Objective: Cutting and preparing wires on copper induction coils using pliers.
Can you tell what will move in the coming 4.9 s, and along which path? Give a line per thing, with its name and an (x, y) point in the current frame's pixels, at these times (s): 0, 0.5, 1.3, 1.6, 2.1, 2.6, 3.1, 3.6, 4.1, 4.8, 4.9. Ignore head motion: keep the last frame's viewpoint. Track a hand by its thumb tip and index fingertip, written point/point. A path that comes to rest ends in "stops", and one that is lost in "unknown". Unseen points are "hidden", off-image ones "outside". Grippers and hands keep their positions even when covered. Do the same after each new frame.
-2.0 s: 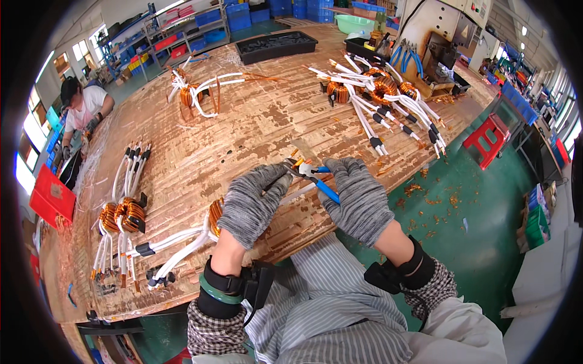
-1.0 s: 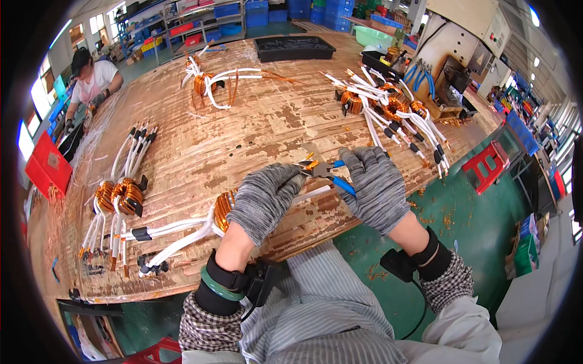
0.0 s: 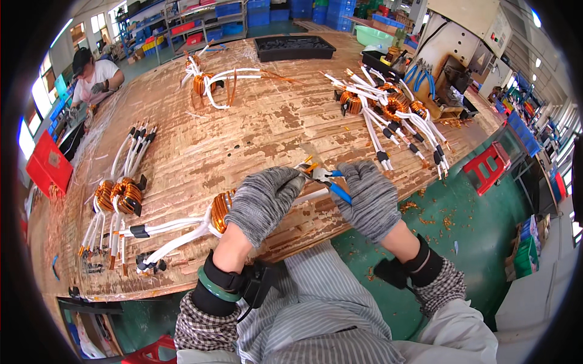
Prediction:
blue-handled cutting pliers: (335, 182) (337, 192) (349, 188) (360, 187) (361, 188) (351, 193) (343, 197) (343, 203) (340, 200) (364, 176) (361, 179)
left hand: (302, 185)/(297, 176) (317, 188)/(305, 185) (293, 194)/(305, 182) (298, 194)/(305, 178) (304, 205)/(302, 194) (301, 210)/(300, 200) (303, 218)/(304, 205) (302, 215)/(300, 204) (298, 213)/(299, 204) (305, 207)/(303, 190) (302, 205)/(301, 190)
right hand: (331, 201)/(335, 182) (325, 202)/(332, 179) (346, 199)/(352, 172) (358, 197)/(362, 168) (363, 197)/(362, 162) (355, 199)/(346, 166) (345, 203)/(336, 176) (338, 209)/(341, 186) (336, 207)/(332, 180) (356, 174)/(361, 163) (351, 182)/(359, 168)

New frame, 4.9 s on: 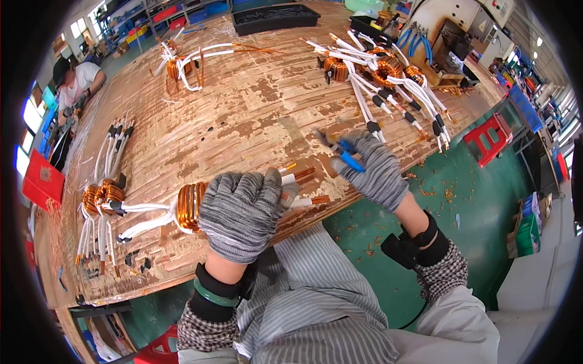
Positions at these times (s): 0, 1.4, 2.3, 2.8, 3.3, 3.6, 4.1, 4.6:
blue-handled cutting pliers: (348, 155) (304, 148) (310, 162) (342, 117) (345, 151) (347, 154) (331, 179) (346, 184)
copper coil with white-sleeved leads: (194, 207) (193, 206) (189, 207) (195, 205) (194, 202) (196, 201) (200, 200) (207, 201)
left hand: (276, 190)/(272, 174) (259, 154)/(263, 148) (272, 164)/(274, 168) (278, 156)/(269, 155) (275, 151)/(277, 140) (281, 199)/(282, 169) (283, 170)/(271, 170) (273, 168)/(268, 162)
right hand: (335, 159)/(345, 142) (297, 160)/(308, 131) (296, 182)/(303, 172) (327, 121)/(321, 116) (332, 157)/(334, 146) (334, 160)/(334, 151) (319, 189)/(327, 168) (332, 192)/(334, 177)

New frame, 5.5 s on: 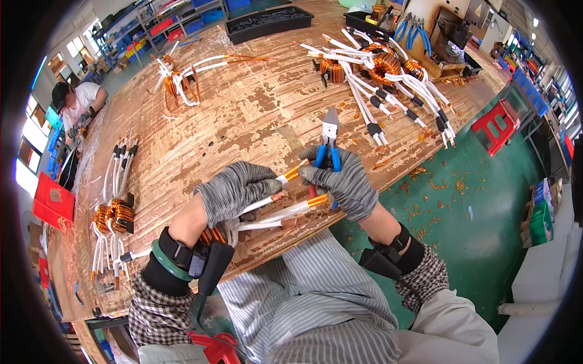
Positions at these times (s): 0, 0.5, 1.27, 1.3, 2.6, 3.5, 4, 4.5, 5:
blue-handled cutting pliers: (328, 157) (357, 142) (310, 179) (310, 178) (303, 181) (306, 169) (321, 169) (305, 167) (304, 162)
copper coil with white-sleeved leads: (211, 237) (207, 233) (203, 239) (202, 240) (200, 236) (200, 235) (201, 229) stops
left hand: (280, 186)/(278, 189) (269, 180)/(268, 187) (264, 183)/(267, 195) (265, 183)/(268, 194) (263, 184)/(266, 185) (260, 179)/(270, 162) (258, 172)/(267, 163) (261, 169)/(265, 155) (259, 165)/(266, 154)
right hand: (303, 172)/(303, 159) (338, 145)/(331, 140) (303, 184)/(298, 160) (303, 183)/(297, 159) (290, 189)/(297, 176) (290, 173)/(286, 166) (314, 174)/(314, 157) (295, 175)/(298, 151) (297, 165)/(304, 145)

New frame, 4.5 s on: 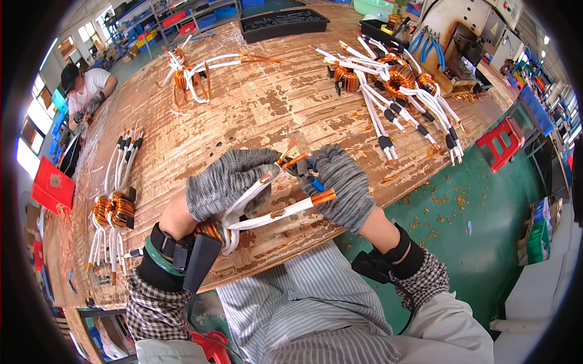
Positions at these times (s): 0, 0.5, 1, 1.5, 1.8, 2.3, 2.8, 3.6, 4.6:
blue-handled cutting pliers: (314, 177) (315, 172) (304, 173) (310, 174) (305, 188) (310, 178) (311, 186) (374, 160) (334, 173)
copper coil with white-sleeved leads: (209, 232) (209, 230) (207, 233) (217, 234) (217, 238) (221, 244) (225, 260) (239, 264) (238, 268)
left hand: (273, 177)/(277, 162) (270, 172)/(277, 161) (261, 162)/(271, 158) (273, 154)/(285, 135) (282, 139)/(274, 137) (285, 151)/(276, 133) (301, 172)/(283, 184) (270, 156)/(269, 154) (318, 151)/(283, 175)
right hand: (304, 184)/(309, 160) (307, 174)/(316, 154) (292, 177)/(301, 170) (299, 177)/(308, 167) (288, 190)/(287, 199) (296, 187)/(302, 177) (290, 192)/(298, 177) (360, 151)/(354, 154) (313, 174)/(306, 176)

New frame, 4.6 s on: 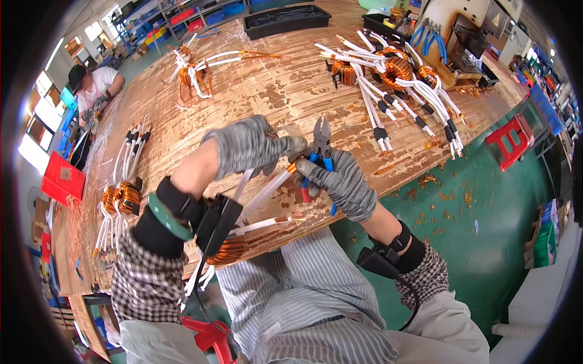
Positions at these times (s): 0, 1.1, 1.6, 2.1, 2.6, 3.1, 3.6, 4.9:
blue-handled cutting pliers: (321, 162) (333, 174) (332, 170) (329, 177) (324, 172) (324, 167) (319, 188) (366, 143)
copper coil with white-sleeved leads: (226, 249) (208, 229) (206, 232) (205, 231) (205, 230) (206, 231) (205, 233) (207, 238)
left hand: (303, 140)/(272, 164) (285, 179)/(282, 181) (283, 185)/(285, 186) (280, 178)/(277, 196) (286, 184)/(279, 197) (285, 180)/(280, 195) (282, 183)/(276, 199) (278, 178)/(277, 191)
right hand: (299, 163)/(295, 165) (311, 174)/(317, 169) (318, 164)/(320, 157) (319, 178)/(323, 164) (319, 169)/(316, 147) (329, 161)/(323, 144) (305, 197)/(311, 203) (353, 132)/(347, 135)

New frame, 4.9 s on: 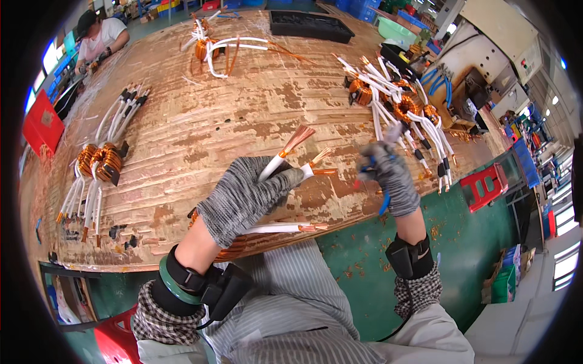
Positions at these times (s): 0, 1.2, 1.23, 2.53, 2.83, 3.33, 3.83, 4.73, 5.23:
blue-handled cutting pliers: (377, 162) (330, 174) (330, 174) (330, 188) (331, 173) (358, 159) (343, 167) stops
copper coil with white-sleeved leads: (208, 229) (218, 236) (218, 236) (231, 226) (228, 230) (225, 233) (219, 223) (224, 217) (218, 216)
left hand: (305, 178)/(292, 191) (277, 172)/(296, 152) (271, 170)/(301, 142) (309, 136)/(304, 133) (311, 135)/(304, 134) (314, 161)/(288, 154) (291, 130)/(285, 140) (335, 176)/(321, 171) (274, 226)/(272, 188)
right hand: (368, 150)/(358, 151) (325, 180)/(336, 157) (325, 180)/(336, 156) (321, 186)/(314, 201) (320, 180)/(330, 173) (344, 156)/(340, 156) (315, 163)/(309, 145) (316, 211)/(319, 208) (317, 206)/(317, 200)

